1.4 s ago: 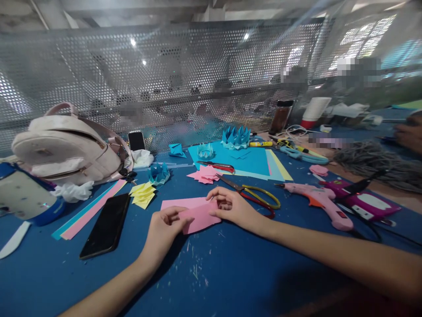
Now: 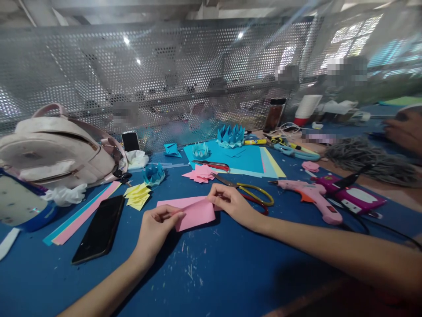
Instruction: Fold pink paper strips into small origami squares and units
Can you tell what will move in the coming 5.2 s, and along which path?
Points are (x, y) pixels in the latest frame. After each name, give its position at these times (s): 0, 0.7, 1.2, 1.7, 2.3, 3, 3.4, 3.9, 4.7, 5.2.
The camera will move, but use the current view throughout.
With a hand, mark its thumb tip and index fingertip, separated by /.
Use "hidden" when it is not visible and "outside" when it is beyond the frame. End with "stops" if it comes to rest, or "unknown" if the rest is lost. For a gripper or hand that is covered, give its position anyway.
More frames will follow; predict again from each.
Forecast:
pink paper strip: (194, 214) (191, 212) (189, 210) (189, 208) (193, 213) (199, 229) (201, 229) (204, 226) (199, 225) (200, 224)
left hand: (187, 212)/(183, 214) (183, 209)/(180, 212) (181, 208)/(179, 209) (179, 207)/(178, 208) (184, 212)/(181, 213) (187, 218)/(184, 220) (197, 219)/(195, 223) (198, 217)/(202, 224) (195, 223)/(197, 227) (195, 222)/(197, 227)
right hand: (206, 197)/(213, 203) (202, 204)/(213, 208) (201, 208)/(212, 213) (203, 203)/(214, 211) (204, 203)/(213, 208) (205, 216)/(201, 218) (197, 212)/(204, 215) (199, 210)/(206, 213) (199, 219)/(200, 218) (199, 218)/(202, 218)

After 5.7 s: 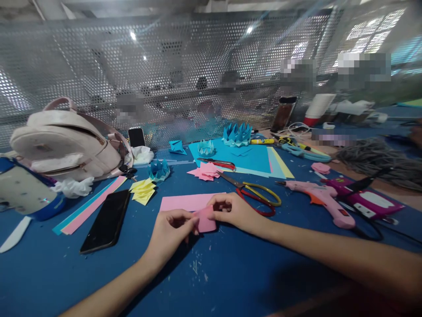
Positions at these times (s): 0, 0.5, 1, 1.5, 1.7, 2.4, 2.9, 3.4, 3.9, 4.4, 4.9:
pink paper strip: (206, 221) (206, 220) (203, 216) (200, 212) (200, 211) (211, 226) (214, 232) (208, 220) (203, 218) (199, 228) (198, 210)
left hand: (201, 216)/(200, 227) (205, 216)/(202, 226) (201, 214)/(199, 226) (197, 212)/(197, 221) (196, 211)/(196, 222) (209, 223)/(204, 238) (213, 232)/(208, 243) (207, 218)/(202, 230) (205, 217)/(197, 223) (210, 230)/(195, 223) (194, 214)/(187, 223)
right hand: (205, 217)/(209, 214) (205, 211)/(215, 214) (204, 215)/(216, 215) (205, 213)/(218, 219) (204, 215)/(217, 218) (211, 219)/(232, 238) (215, 212)/(233, 240) (221, 197)/(229, 221) (204, 234)/(210, 218) (204, 238)/(211, 225) (209, 208)/(211, 196)

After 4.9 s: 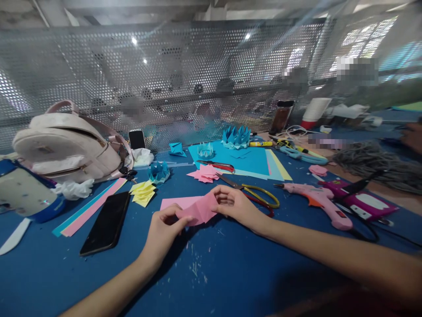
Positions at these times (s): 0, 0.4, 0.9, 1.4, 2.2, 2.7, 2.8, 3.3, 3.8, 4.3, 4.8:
pink paper strip: (198, 211) (200, 211) (199, 220) (197, 219) (190, 202) (202, 222) (201, 219) (206, 218) (203, 219) (198, 213) (198, 212)
left hand: (194, 215)/(187, 225) (196, 217)/(191, 219) (193, 217)/(184, 213) (193, 215)/(187, 204) (180, 198)/(175, 193) (202, 230)/(198, 224) (201, 225)/(198, 224) (198, 221)/(204, 225) (194, 216)/(196, 219) (196, 213)/(195, 208) (195, 213)/(193, 222)
right hand: (209, 209)/(211, 198) (210, 204)/(206, 199) (211, 202)/(206, 206) (209, 217)/(203, 205) (214, 207)/(216, 220) (209, 207)/(204, 203) (210, 206)/(203, 203) (214, 209)/(214, 220) (214, 218)/(218, 232) (209, 212)/(210, 198) (209, 211)/(208, 198)

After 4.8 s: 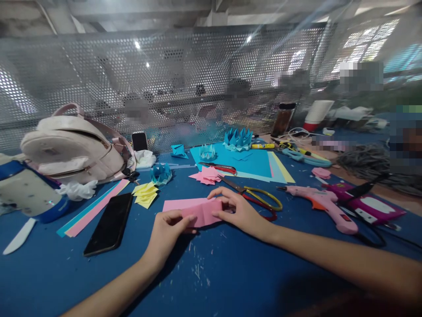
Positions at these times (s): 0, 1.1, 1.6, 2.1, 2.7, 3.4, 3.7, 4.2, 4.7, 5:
pink paper strip: (200, 214) (199, 209) (199, 211) (201, 213) (200, 211) (198, 209) (206, 218) (206, 217) (203, 231) (203, 233)
left hand: (198, 215)/(195, 224) (193, 212)/(193, 216) (194, 210)/(192, 218) (195, 212)/(193, 220) (192, 210)/(185, 225) (190, 208)/(183, 225) (197, 214)/(189, 230) (198, 214)/(190, 230) (205, 225)/(203, 235) (209, 228)/(205, 241)
right hand: (211, 213)/(210, 201) (212, 207)/(218, 204) (213, 201)/(217, 204) (215, 200)/(221, 206) (212, 209)/(227, 226) (212, 211)/(228, 224) (215, 210)/(233, 224) (222, 194)/(223, 216) (214, 229)/(212, 232) (209, 228)/(213, 226)

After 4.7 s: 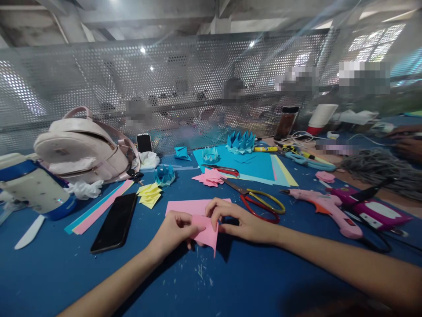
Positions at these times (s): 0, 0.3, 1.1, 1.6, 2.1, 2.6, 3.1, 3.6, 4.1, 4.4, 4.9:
pink paper strip: (206, 232) (207, 234) (211, 227) (211, 227) (211, 229) (211, 227) (209, 224) (206, 219) (205, 217) (203, 226) (206, 223)
left hand: (209, 226)/(206, 236) (212, 229)/(208, 242) (205, 219)/(210, 242) (209, 226)/(209, 246) (210, 226)/(207, 250) (210, 223)/(206, 249) (207, 220)/(204, 246) (203, 217)/(201, 242) (210, 223)/(204, 222) (213, 230)/(199, 227) (205, 218)/(198, 229)
right hand: (217, 230)/(215, 233) (212, 229)/(216, 228) (215, 219)/(212, 213) (213, 221)/(217, 220) (215, 213)/(224, 223) (211, 222)/(228, 227) (211, 225)/(230, 231) (212, 225)/(226, 233) (213, 218)/(225, 218) (212, 235)/(210, 217) (216, 221)/(208, 206)

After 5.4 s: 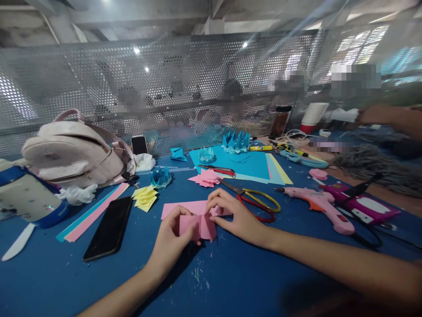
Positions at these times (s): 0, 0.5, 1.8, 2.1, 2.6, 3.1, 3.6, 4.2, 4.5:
pink paper strip: (199, 227) (209, 235) (194, 213) (202, 216) (206, 214) (210, 237) (212, 241) stops
left hand: (199, 221)/(192, 221) (206, 230)/(201, 206) (193, 212)/(190, 207) (193, 214)/(190, 210) (189, 212)/(185, 204) (205, 228)/(206, 224) (210, 229)/(207, 229) stops
right hand: (210, 216)/(207, 215) (206, 240)/(201, 222) (222, 226)/(221, 248) (224, 213)/(217, 213) (209, 211)/(212, 212) (208, 229)/(207, 234) (208, 228)/(210, 231) stops

